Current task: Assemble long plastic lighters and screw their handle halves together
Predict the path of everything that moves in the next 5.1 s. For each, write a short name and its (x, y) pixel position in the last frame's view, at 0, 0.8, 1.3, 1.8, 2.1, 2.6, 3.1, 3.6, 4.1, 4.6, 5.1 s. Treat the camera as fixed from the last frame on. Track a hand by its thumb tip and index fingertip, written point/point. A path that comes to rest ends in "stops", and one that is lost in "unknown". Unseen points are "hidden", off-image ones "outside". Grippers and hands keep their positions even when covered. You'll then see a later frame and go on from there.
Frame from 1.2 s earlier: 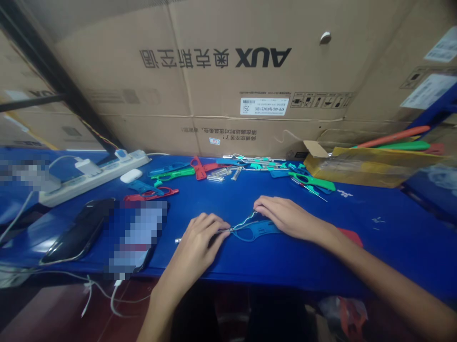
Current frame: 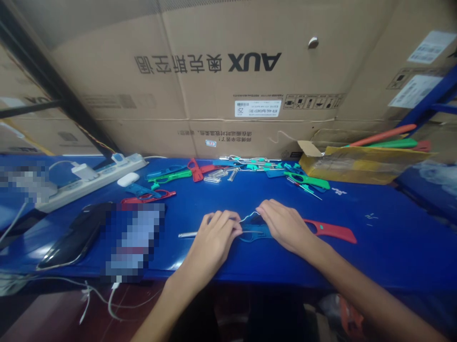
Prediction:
blue lighter handle half: (260, 232) (253, 231) (250, 231) (251, 232) (251, 232) (249, 232) (249, 230) (249, 232) (248, 232) (249, 232) (251, 234)
metal lighter tube with wires: (241, 226) (194, 230) (192, 231) (192, 230) (192, 230) (191, 231) (221, 228) (225, 227) (225, 227) (228, 229) (232, 232)
left hand: (239, 228)/(239, 233) (241, 231)/(241, 236) (236, 222)/(237, 226) (236, 225)/(238, 229) (235, 225)/(237, 229) (235, 226)/(237, 229) (220, 228)/(226, 221) (221, 229)/(228, 227) (220, 230)/(227, 225) (224, 231)/(230, 225) (228, 236)/(235, 228)
right hand: (258, 209)/(261, 218) (258, 235)/(261, 237) (261, 233)/(259, 236) (262, 233)/(256, 233) (262, 234)/(256, 235) (257, 242)/(254, 234) (259, 239)/(255, 236) (259, 238)/(256, 241) (259, 237)/(255, 241) (262, 233)/(256, 228) (257, 229)/(251, 224)

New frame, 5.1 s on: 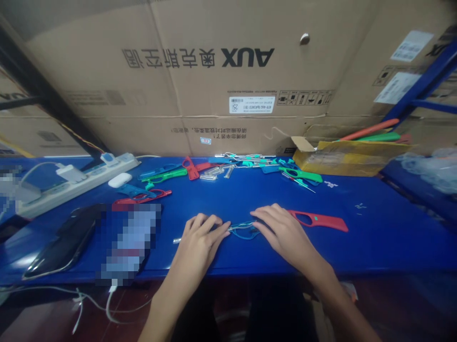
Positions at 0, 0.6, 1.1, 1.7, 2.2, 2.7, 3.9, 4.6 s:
blue lighter handle half: (250, 229) (248, 230) (246, 227) (248, 220) (255, 214) (253, 213) (251, 208) (256, 203)
metal lighter tube with wires: (231, 228) (232, 228) (230, 230) (224, 224) (234, 215) (224, 215) (223, 211) hidden
green lighter trigger with rod: hidden hidden hidden hidden hidden hidden (252, 153) (248, 205)
left hand: (227, 232)/(233, 224) (228, 230)/(230, 234) (227, 233)/(231, 233) (221, 227)/(224, 227) (230, 218)/(230, 219) (248, 165)/(247, 163) (255, 148)/(254, 149) (249, 199)/(252, 201)
right hand: (255, 224)/(250, 219) (257, 224)/(255, 229) (250, 217)/(251, 217) (254, 218)/(255, 219) (255, 210)/(261, 211) (252, 209)/(262, 211) (250, 203)/(258, 206) (258, 200)/(256, 203)

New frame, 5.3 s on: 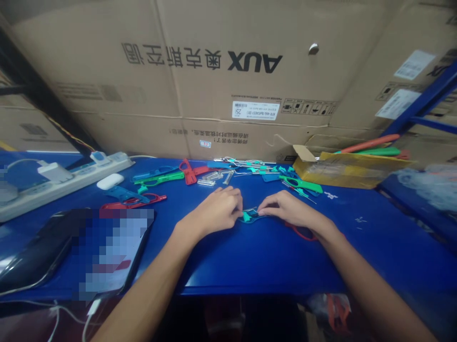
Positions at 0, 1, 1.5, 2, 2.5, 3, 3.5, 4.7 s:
metal lighter tube with wires: hidden (186, 223) (188, 223) (190, 223) hidden hidden hidden (233, 208)
green lighter trigger with rod: (247, 218) (249, 215) (251, 215) (253, 215) (250, 215) (251, 214) (252, 214) (247, 208)
left hand: (240, 212)/(240, 214) (247, 216)/(241, 213) (249, 214)/(244, 214) (250, 213)/(244, 214) (248, 216)/(245, 210) (244, 214)/(243, 212) (237, 214)/(237, 216) (228, 211)/(230, 205)
right hand: (258, 212)/(256, 216) (258, 213)/(256, 217) (258, 213)/(256, 217) (258, 212)/(259, 217) (252, 212)/(261, 214) (252, 211)/(263, 215) (252, 211)/(264, 216) (260, 192)/(268, 202)

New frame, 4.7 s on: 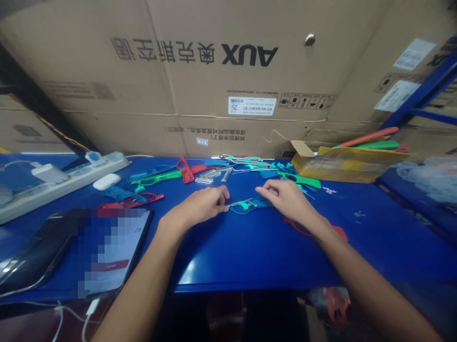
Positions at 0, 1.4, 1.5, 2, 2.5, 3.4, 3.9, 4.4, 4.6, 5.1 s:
blue lighter handle half: (254, 203) (254, 208) (254, 208) (254, 208) (254, 208) (246, 210) (246, 210) (246, 208) stops
metal lighter tube with wires: (229, 206) (220, 208) (220, 208) (220, 208) (220, 208) hidden hidden hidden hidden hidden
short metal nozzle sleeve: hidden (220, 177) (221, 176) (234, 184) (244, 188) (229, 193) (226, 200) (220, 202) (220, 201) (224, 198)
small white plastic piece: (331, 191) (334, 191) (334, 191) (315, 177) (261, 183) hidden hidden hidden hidden hidden
left hand: (226, 209)/(228, 203) (219, 181)/(221, 179) (222, 180)/(224, 178) (236, 191)/(233, 185) (247, 193)/(247, 189) (233, 195)/(233, 196) (234, 213)/(231, 205) (232, 214)/(221, 212) (233, 214)/(221, 212) (235, 211)/(225, 205)

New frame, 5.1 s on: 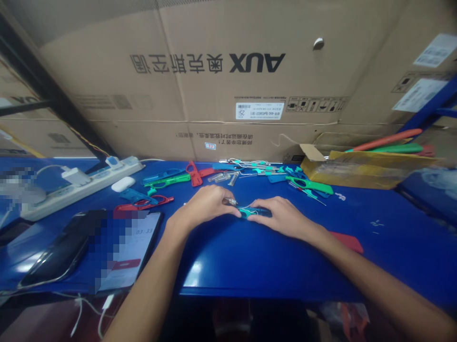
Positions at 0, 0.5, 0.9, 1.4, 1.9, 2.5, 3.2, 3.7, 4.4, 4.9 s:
blue lighter handle half: (256, 212) (258, 214) (256, 212) (250, 213) (250, 216) (251, 218) (258, 223) (251, 207) (251, 218) (260, 222)
metal lighter tube with wires: hidden hidden hidden hidden (227, 211) (228, 212) (227, 216) (225, 212) (223, 206) (232, 219)
green lighter trigger with rod: (247, 212) (247, 215) (244, 212) (241, 211) (238, 207) (240, 207) (241, 207) (238, 202) (233, 178) (241, 193)
short metal nozzle sleeve: (231, 201) (231, 205) (231, 197) (233, 200) (229, 197) (230, 197) (231, 198) (228, 194) (220, 176) (228, 186)
left hand: (242, 215)/(232, 209) (239, 216)/(232, 212) (237, 208)/(236, 199) (235, 206)/(233, 207) (233, 203)/(229, 204) (234, 203)/(231, 205) (235, 204)/(232, 205) (232, 198)/(228, 199) (227, 177)/(223, 179) (234, 191)/(230, 192)
right hand: (249, 218)/(245, 209) (255, 226)/(251, 210) (259, 222)/(250, 208) (257, 220)/(250, 221) (254, 224)/(250, 214) (255, 220)/(258, 226) (262, 236)/(252, 216) (260, 209)/(250, 205) (265, 219)/(255, 215) (265, 215)/(257, 206)

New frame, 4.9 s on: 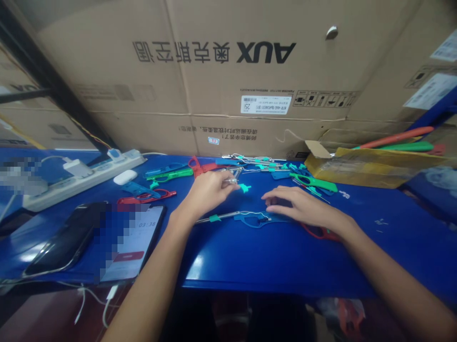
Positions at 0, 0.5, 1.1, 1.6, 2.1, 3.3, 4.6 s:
metal lighter tube with wires: (221, 217) (221, 217) (221, 217) hidden hidden hidden (193, 212)
green lighter trigger with rod: (244, 188) (257, 194) (260, 196) (253, 216) (255, 219) (256, 217) (256, 215)
short metal nozzle sleeve: (231, 181) (246, 190) (248, 192) (245, 207) (250, 210) (250, 208) (251, 205)
left hand: (238, 186)/(233, 187) (251, 195)/(248, 193) (252, 199)/(253, 200) (245, 213)/(236, 219) (252, 219)/(246, 217) (250, 214)/(245, 214) (253, 212)/(248, 214)
right hand: (269, 211)/(261, 202) (260, 198)/(254, 192) (262, 202)/(259, 195) (269, 223)/(275, 219) stops

